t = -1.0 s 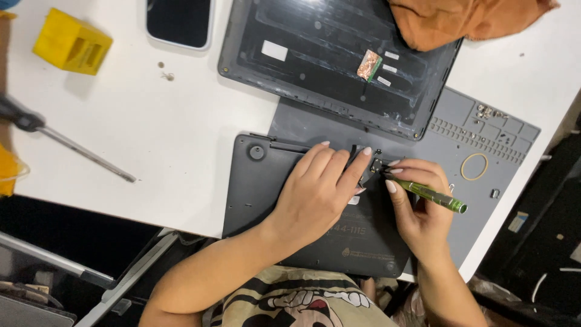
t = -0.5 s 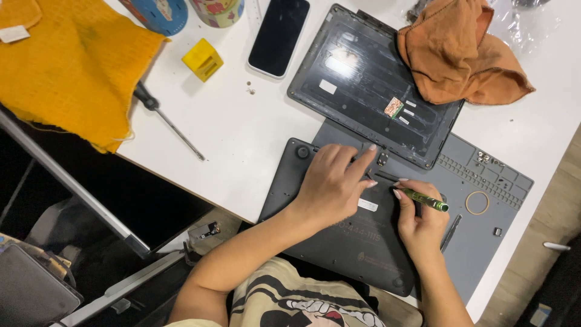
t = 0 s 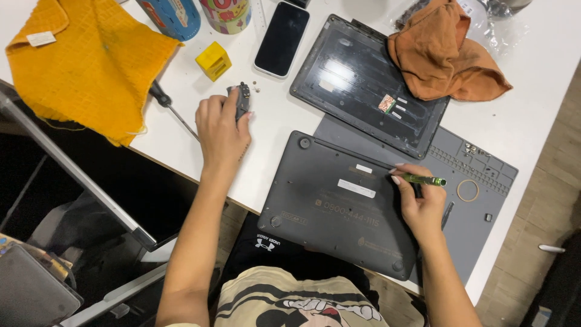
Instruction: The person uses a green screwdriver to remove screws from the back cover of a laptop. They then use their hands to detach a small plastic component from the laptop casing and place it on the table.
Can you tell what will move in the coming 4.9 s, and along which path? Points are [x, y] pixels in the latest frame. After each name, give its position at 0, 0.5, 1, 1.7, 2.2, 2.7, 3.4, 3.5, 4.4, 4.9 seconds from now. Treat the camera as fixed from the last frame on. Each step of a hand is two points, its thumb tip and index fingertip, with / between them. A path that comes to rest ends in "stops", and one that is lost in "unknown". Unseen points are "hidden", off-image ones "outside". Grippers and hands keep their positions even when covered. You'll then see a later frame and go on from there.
green precision screwdriver: [419, 179] [427, 179] [438, 179] [331, 132] [257, 75] [254, 84] [251, 87] [249, 90] [252, 85] [248, 87]
yellow magnetizer block: [213, 62] [213, 62] [224, 78] [224, 83] stops
left hand: [249, 114]/[235, 91] [251, 109]/[230, 84] [222, 74]/[215, 62] [209, 75]/[204, 69] [222, 95]/[210, 81] [223, 96]/[207, 81] [209, 96]/[201, 84] [212, 96]/[203, 84] [218, 93]/[207, 80] [218, 96]/[207, 83]
right hand: [396, 174]/[398, 166] [404, 172]/[401, 170] [420, 172]/[410, 171] [312, 129]/[307, 122] [244, 79]/[243, 72] [239, 82]/[242, 80] [238, 91]/[233, 80] [235, 96]/[228, 85] [239, 86]/[242, 82] [238, 90]/[234, 82]

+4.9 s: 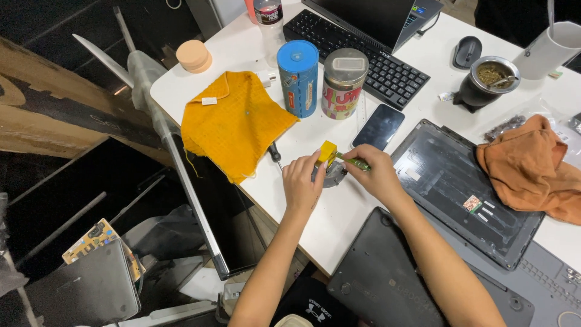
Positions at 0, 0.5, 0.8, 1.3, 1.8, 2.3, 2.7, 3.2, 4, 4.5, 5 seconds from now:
green precision screwdriver: [354, 162] [356, 159] [354, 159] [361, 147] [350, 170] [347, 170] [351, 156] [352, 168] [357, 158] stops
right hand: [346, 163]/[344, 156] [346, 154]/[350, 160] [348, 162]/[345, 155] [354, 139]/[358, 148] [343, 168]/[341, 165] [340, 166]/[340, 164] [352, 147]/[348, 156] [344, 165]/[347, 167] [347, 154]/[349, 157] [351, 157]/[356, 162] [348, 158]/[348, 160]

